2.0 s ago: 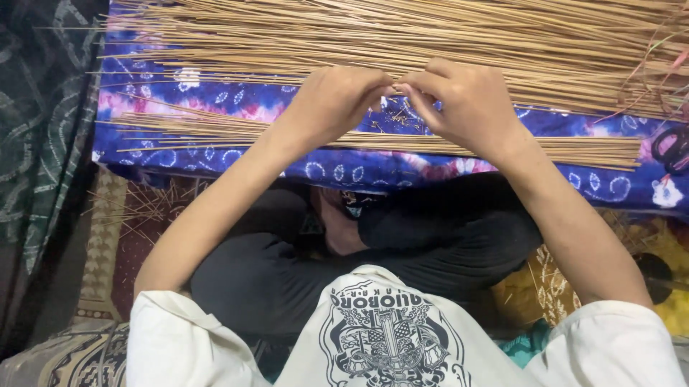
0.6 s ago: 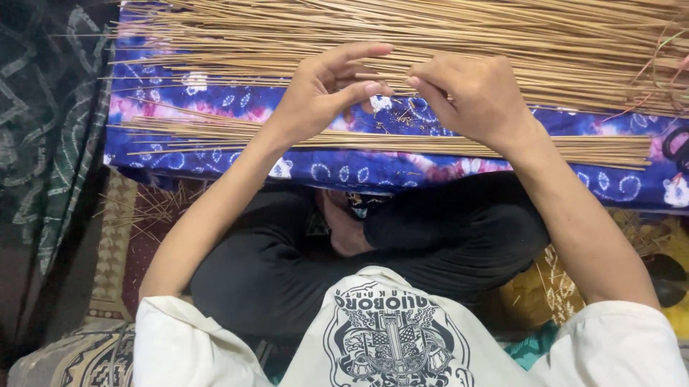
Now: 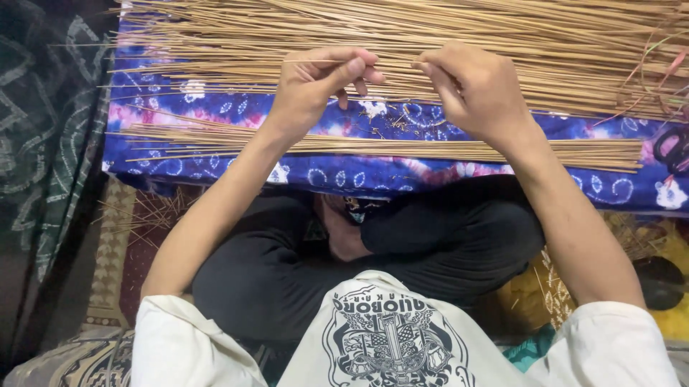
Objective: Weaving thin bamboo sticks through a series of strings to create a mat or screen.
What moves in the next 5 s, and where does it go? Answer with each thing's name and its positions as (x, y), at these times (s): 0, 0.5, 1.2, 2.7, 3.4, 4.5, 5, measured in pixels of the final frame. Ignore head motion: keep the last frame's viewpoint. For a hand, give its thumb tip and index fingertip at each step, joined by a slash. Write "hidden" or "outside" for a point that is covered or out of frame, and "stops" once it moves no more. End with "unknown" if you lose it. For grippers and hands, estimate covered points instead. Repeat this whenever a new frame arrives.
single thin bamboo stick: (398, 62) (395, 85) (397, 78) (303, 89) (270, 73) (269, 94) (243, 82)
left hand: (359, 68)/(371, 57) (384, 96)/(396, 89) (379, 87)/(392, 79) (381, 89)/(392, 85) (369, 76)/(382, 69) (391, 79)/(404, 76) (394, 71)/(407, 65)
right hand: (429, 67)/(425, 62) (406, 90)/(398, 81) (415, 82)/(408, 77) (406, 90)/(398, 93) (420, 79)/(409, 79) (414, 88)/(409, 88) (432, 76)/(425, 72)

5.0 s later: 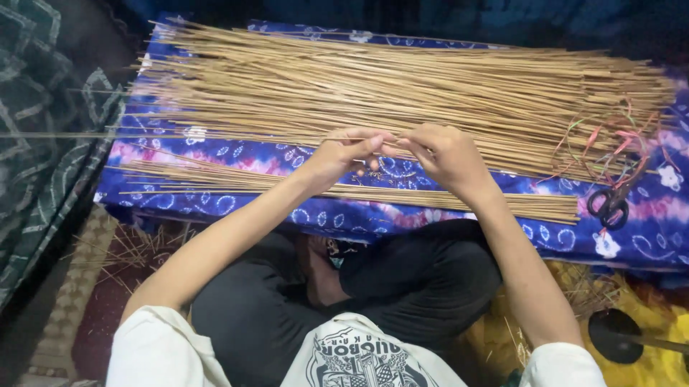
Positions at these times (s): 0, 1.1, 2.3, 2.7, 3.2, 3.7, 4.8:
single thin bamboo stick: (253, 138) (224, 137) (240, 161) (255, 161) (256, 152) (289, 159) (375, 161)
left hand: (379, 137)/(389, 134) (370, 131)/(389, 129) (362, 151)/(376, 145) (363, 160)/(370, 159) (366, 151)/(367, 149) (364, 158)/(364, 160) (366, 164)/(365, 166)
right hand: (409, 143)/(403, 140) (409, 142)/(408, 125) (405, 146)/(402, 142) (397, 159)/(386, 156) (406, 154)/(398, 148) (410, 159)/(400, 160) (393, 167)/(388, 168)

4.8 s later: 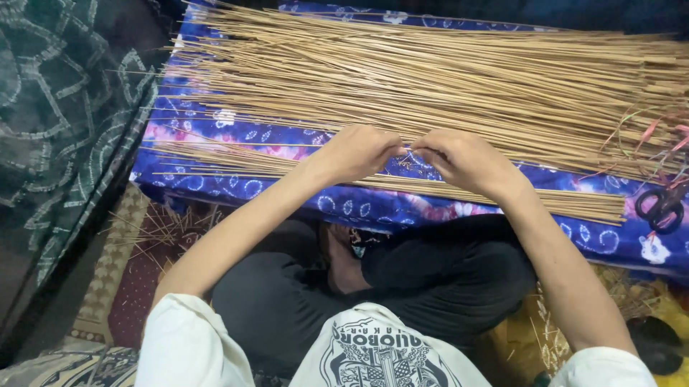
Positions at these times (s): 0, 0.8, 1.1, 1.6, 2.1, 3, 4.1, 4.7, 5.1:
single thin bamboo stick: (405, 147) (407, 147) (404, 145) (400, 144) (402, 141) (404, 141) (402, 140) (397, 130) (408, 139)
left hand: (395, 150)/(394, 153) (396, 150)/(391, 155) (392, 152)/(389, 157) (389, 147)/(386, 155) (383, 141)/(379, 150) (387, 141)/(386, 142) (376, 139)/(378, 141) (366, 124)/(370, 125) (393, 145)/(401, 131)
right hand: (423, 155)/(418, 155) (422, 155)/(413, 151) (420, 154)/(414, 151) (414, 154)/(412, 152) (426, 149)/(420, 148) (422, 146)/(417, 146) (431, 145)/(427, 148) (432, 140)/(425, 134) (422, 145)/(410, 139)

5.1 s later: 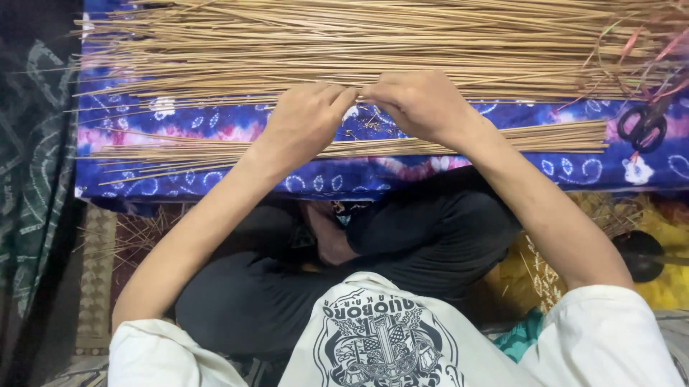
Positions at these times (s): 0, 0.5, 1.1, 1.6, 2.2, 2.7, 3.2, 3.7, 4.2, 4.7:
single thin bamboo stick: (360, 96) (360, 80) (361, 78) (363, 96) (352, 102) (263, 116) (255, 127) (268, 128) (359, 141) (364, 155)
left hand: (344, 105)/(350, 88) (319, 89)/(329, 81) (328, 81)/(327, 74) (341, 100)/(346, 93) (345, 104)/(347, 98) (355, 113)/(358, 102) (352, 115)/(357, 105) (370, 119)/(380, 115) (404, 139)/(409, 134) (413, 160)/(417, 145)
right hand: (377, 100)/(362, 95) (393, 87)/(385, 79) (394, 83)/(395, 87) (383, 103)/(386, 102) (388, 104)/(381, 100) (390, 112)/(380, 106) (403, 102)/(398, 99) (407, 114)/(399, 110) (453, 136)/(443, 134) (458, 150)/(462, 145)

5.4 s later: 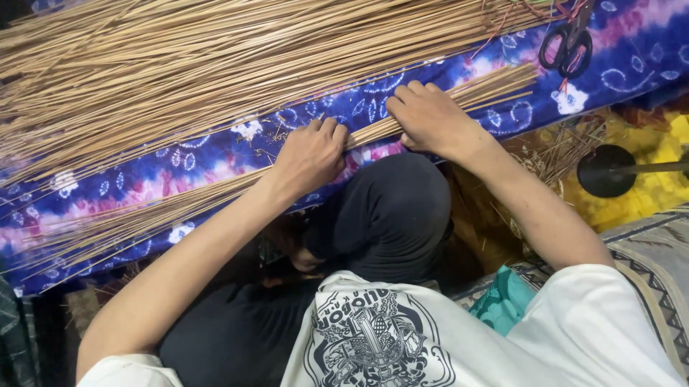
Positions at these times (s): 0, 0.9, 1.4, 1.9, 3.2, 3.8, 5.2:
small bundle of bamboo sticks: (289, 164) (289, 170) (268, 175) (269, 179) (250, 191) (279, 170) (295, 146)
left hand: (337, 154)/(333, 137) (367, 148)/(348, 137) (374, 141)/(347, 133) (373, 143)/(349, 132) (373, 139)/(358, 132) (365, 135)/(345, 140) (323, 142)/(336, 119)
right hand: (408, 135)/(397, 110) (382, 105)/(384, 109) (576, 19)/(484, 3) (570, 8)/outside (372, 106)/(392, 116) (377, 97)/(395, 111) (376, 126)/(400, 114)

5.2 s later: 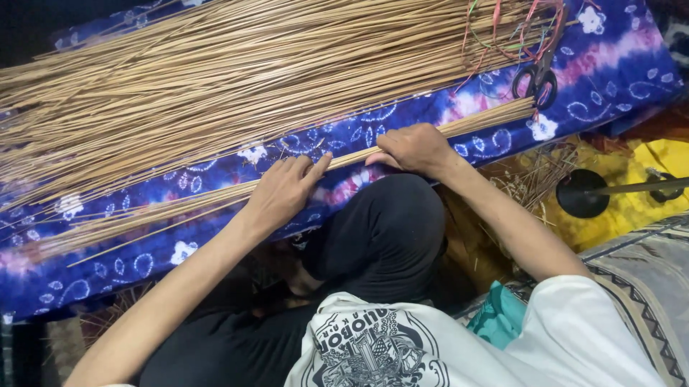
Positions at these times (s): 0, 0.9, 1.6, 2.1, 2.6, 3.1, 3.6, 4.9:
small bundle of bamboo sticks: (291, 177) (286, 184) (293, 183) (293, 185) (293, 183) (292, 179) (287, 183) (299, 191)
left hand: (319, 175)/(331, 154) (318, 176)/(328, 151) (316, 177)/(328, 157) (319, 174)/(330, 165) (317, 174)/(330, 164) (316, 177)/(329, 163) (320, 180)/(331, 158) (276, 91)/(282, 71)
right hand: (369, 161)/(391, 150) (377, 148)/(379, 141) (380, 149)/(383, 142) (383, 150)/(380, 139) (387, 152)/(383, 139) (385, 152)/(385, 131) (386, 153)/(383, 131) (349, 72)/(332, 71)

